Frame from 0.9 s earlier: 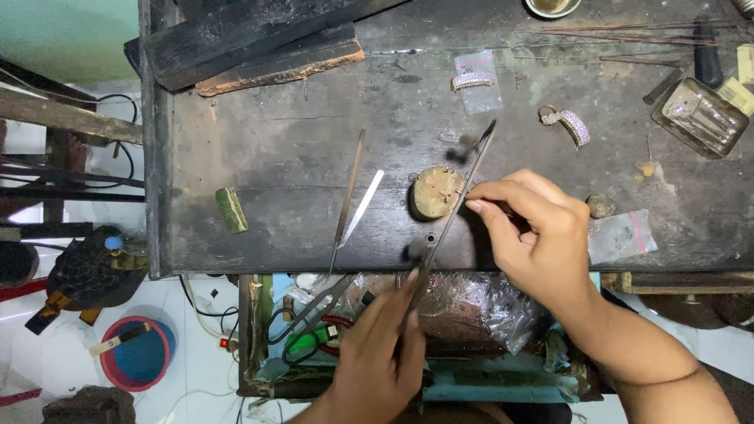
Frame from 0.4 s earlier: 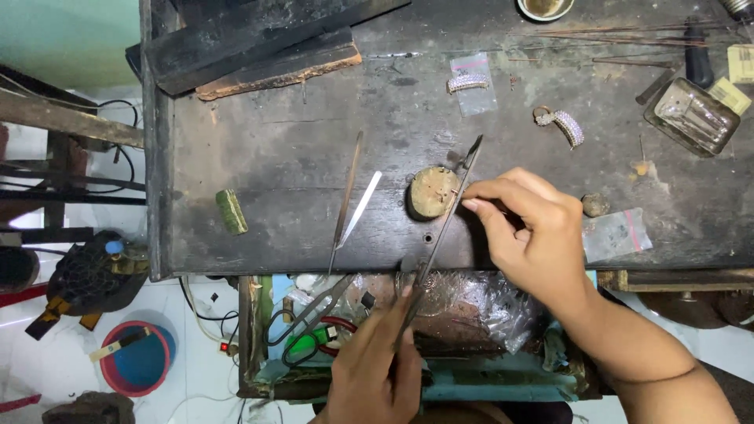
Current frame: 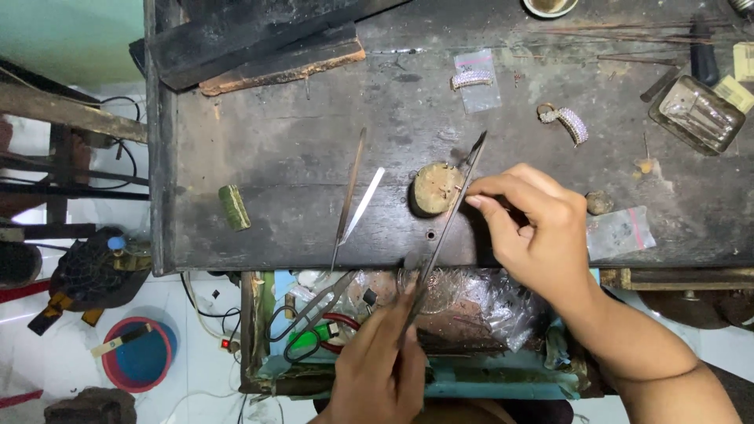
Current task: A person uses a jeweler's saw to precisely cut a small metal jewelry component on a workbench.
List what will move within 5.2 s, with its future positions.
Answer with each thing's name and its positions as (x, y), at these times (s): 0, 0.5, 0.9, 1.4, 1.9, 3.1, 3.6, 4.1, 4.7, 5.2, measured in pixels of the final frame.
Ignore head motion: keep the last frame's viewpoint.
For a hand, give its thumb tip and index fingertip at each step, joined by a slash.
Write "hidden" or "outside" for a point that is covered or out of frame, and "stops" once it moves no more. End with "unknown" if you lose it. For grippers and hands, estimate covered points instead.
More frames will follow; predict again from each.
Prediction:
jeweler's saw: (444, 226) (447, 221) (448, 220) (467, 188) (474, 172) (472, 175) (460, 198) (448, 226) (471, 179) (447, 225)
left hand: (414, 332)/(415, 286) (419, 326)/(417, 281) (416, 331)/(415, 282) (429, 298)/(431, 246) (425, 283)/(433, 238) (424, 283)/(430, 240) (422, 302)/(424, 259) (415, 329)/(416, 280) (420, 285)/(427, 243) (409, 322)/(413, 281)
right hand: (474, 193)/(469, 195) (474, 193)/(470, 197) (474, 193)/(470, 197) (476, 193)/(472, 197) (475, 194)/(471, 198) (476, 193)/(473, 199) (475, 195)/(471, 199) (476, 197)/(471, 201) (476, 193)/(471, 200) (483, 191)/(483, 187)

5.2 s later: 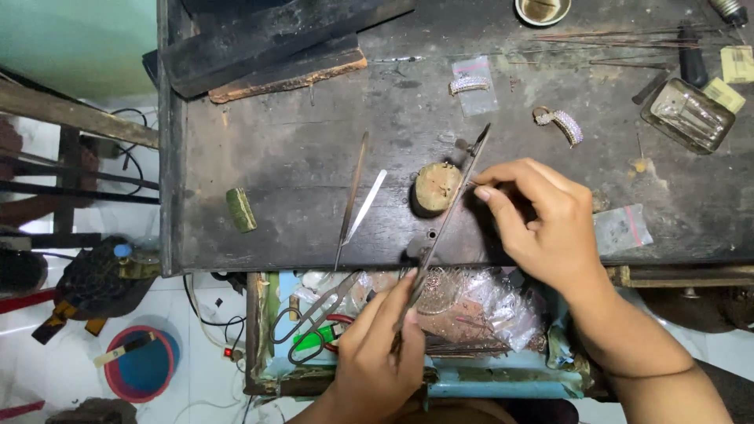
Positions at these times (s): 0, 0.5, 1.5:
jeweler's saw: (448, 218) (274, 154) (281, 175)
small metal jewelry component: (470, 184) (514, 167) (442, 277)
left hand: (413, 314)/(415, 274) (282, 213)/(281, 198) (332, 250)/(330, 230)
right hand: (482, 187)/(481, 182) (526, 166)/(521, 159) (454, 275)/(446, 276)

